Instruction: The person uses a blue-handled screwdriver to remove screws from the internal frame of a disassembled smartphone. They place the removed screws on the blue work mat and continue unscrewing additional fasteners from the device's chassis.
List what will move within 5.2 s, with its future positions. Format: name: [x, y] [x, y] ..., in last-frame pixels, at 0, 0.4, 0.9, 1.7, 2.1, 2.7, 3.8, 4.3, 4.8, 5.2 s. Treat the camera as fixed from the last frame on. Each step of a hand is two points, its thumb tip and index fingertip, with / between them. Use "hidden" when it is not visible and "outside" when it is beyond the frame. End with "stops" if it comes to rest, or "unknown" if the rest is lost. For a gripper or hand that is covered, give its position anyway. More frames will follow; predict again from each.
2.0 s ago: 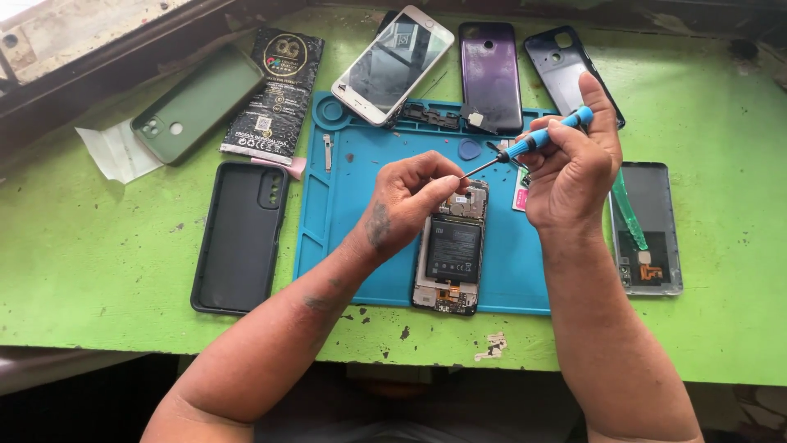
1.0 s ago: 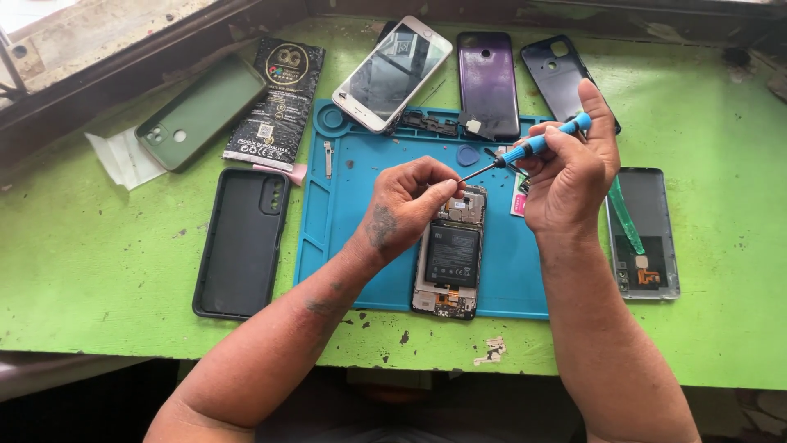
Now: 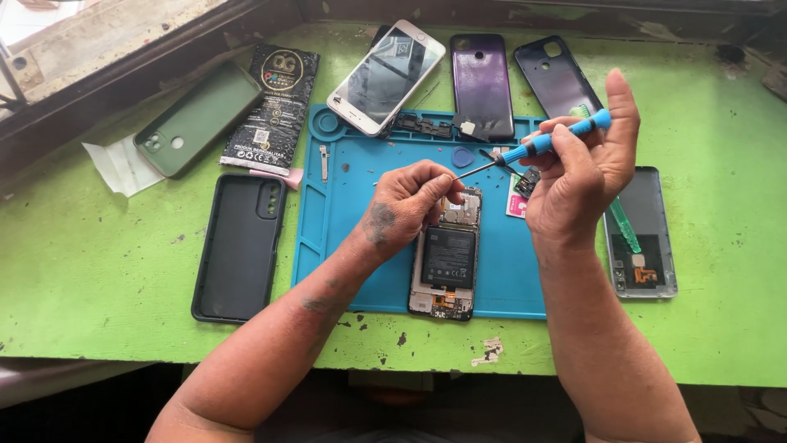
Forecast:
blue-handled screwdriver: [536, 145] [537, 145] [538, 148] [525, 162] [481, 195] [469, 197] [462, 195] [457, 194] stops
left hand: [449, 177]/[459, 191] [449, 178]/[458, 191] [447, 174]/[455, 188] [512, 316]/[518, 288] [514, 328]/[539, 264] [520, 333]/[536, 240] [518, 334]/[533, 236] [516, 335]/[530, 236] [516, 333]/[529, 246] [515, 334]/[530, 244]
right hand: [558, 132]/[615, 74] [559, 132]/[617, 74] [559, 134]/[620, 84] [531, 152]/[591, 106] [488, 183]/[526, 143] [469, 185]/[494, 146] [462, 180]/[484, 143] [460, 180]/[477, 143] [456, 180]/[470, 141] [457, 177]/[468, 140]

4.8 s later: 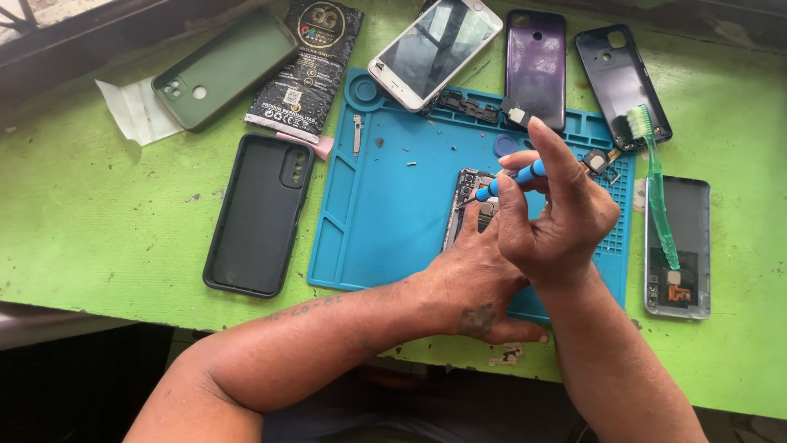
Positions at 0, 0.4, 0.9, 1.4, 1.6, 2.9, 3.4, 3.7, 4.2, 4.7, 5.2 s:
blue-handled screwdriver: [507, 185] [506, 182] [502, 184] [501, 185] [501, 182] [492, 191] [489, 191] [491, 191] [487, 192] [493, 187] [490, 196]
left hand: [543, 338]/[569, 249] [542, 339]/[570, 247] [544, 337]/[566, 245] [540, 336]/[567, 237] [542, 336]/[573, 240] [543, 334]/[569, 240] [546, 345]/[565, 225] [540, 342]/[571, 243] [542, 343]/[558, 237] [539, 339]/[571, 236] [544, 343]/[550, 260]
right hand: [509, 170]/[537, 130] [510, 168]/[535, 128] [505, 173]/[524, 136] [512, 177]/[520, 139] [513, 174]/[520, 134] [495, 171]/[497, 155] [505, 184]/[496, 155] [501, 172]/[502, 153] [498, 186]/[489, 161] [506, 176]/[505, 151] [487, 183]/[493, 162]

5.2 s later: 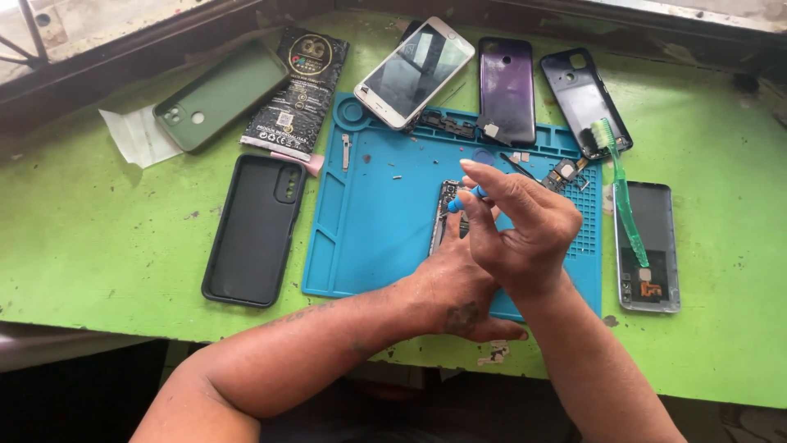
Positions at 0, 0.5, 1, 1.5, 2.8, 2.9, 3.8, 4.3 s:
blue-handled screwdriver: [466, 199] [464, 199] [510, 171] [496, 140] [564, 149] [561, 151] [582, 154] [569, 161]
left hand: [526, 337]/[529, 260] [525, 333]/[529, 256] [522, 334]/[538, 264] [526, 333]/[527, 270] [482, 187]/[482, 167] [482, 186]/[483, 169] [479, 183]/[476, 183] [485, 186]/[479, 185]
right hand: [463, 188]/[467, 169] [458, 188]/[464, 166] [522, 159]/[542, 137] [515, 134]/[527, 113] [622, 130]/[650, 104] [615, 131]/[643, 105] [628, 137]/[673, 99] [610, 146]/[651, 115]

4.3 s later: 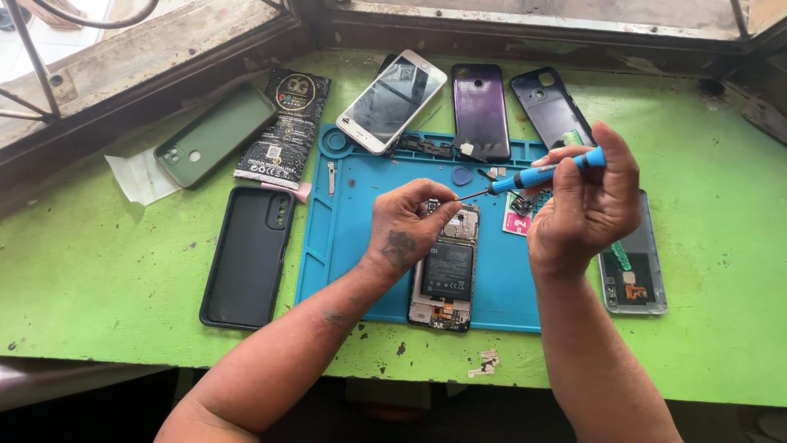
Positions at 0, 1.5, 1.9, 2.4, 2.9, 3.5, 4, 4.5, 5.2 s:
blue-handled screwdriver: [531, 176] [532, 173] [531, 173] [534, 172] [529, 175] [529, 173] [536, 168] [485, 178] [460, 180]
left hand: [460, 203]/[455, 203] [459, 204]/[454, 202] [460, 205]/[455, 203] [460, 204]/[455, 203] [460, 204]/[454, 204] [460, 205]/[455, 202] [491, 244]/[463, 245] [503, 314]/[519, 269] [505, 334]/[518, 260]
right hand: [567, 160]/[597, 129] [571, 155]/[599, 123] [568, 156]/[597, 122] [572, 154]/[602, 121] [559, 156]/[594, 123] [561, 154]/[597, 118] [568, 153]/[606, 120] [499, 165]/[523, 130] [472, 166]/[489, 132]

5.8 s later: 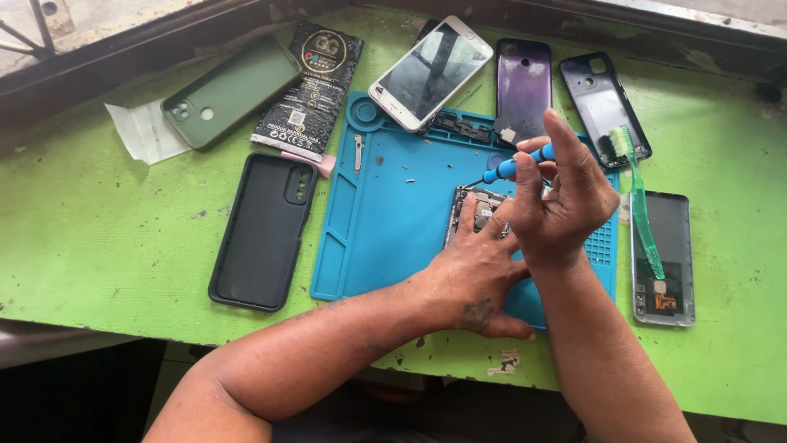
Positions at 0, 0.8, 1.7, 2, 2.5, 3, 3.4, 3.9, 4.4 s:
blue-handled screwdriver: [510, 167] [503, 166] [500, 163] [499, 163] [498, 165] [492, 171] [493, 170] [495, 167] [498, 161]
right hand: [526, 149]/[552, 111] [516, 150]/[536, 113] [502, 153]/[521, 113] [510, 155]/[517, 116] [510, 153]/[514, 120] [492, 163]/[494, 138] [499, 156]/[505, 134] [500, 150]/[508, 124] [517, 148]/[511, 120]

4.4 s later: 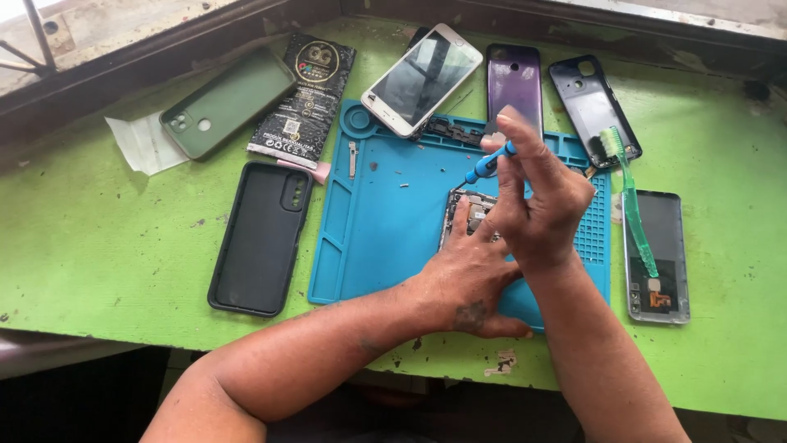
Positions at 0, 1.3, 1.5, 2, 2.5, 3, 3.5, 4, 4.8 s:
blue-handled screwdriver: [486, 165] [483, 171] [483, 171] [482, 173] [479, 175] [483, 171] [481, 171] [495, 169] [505, 151]
right hand: [504, 152]/[497, 125] [492, 156]/[498, 137] [497, 161]/[494, 135] [486, 159]/[494, 138] [480, 163]/[482, 139] [480, 159]/[487, 136] [483, 157]/[487, 134] [500, 155]/[510, 128] [523, 138]/[539, 114]

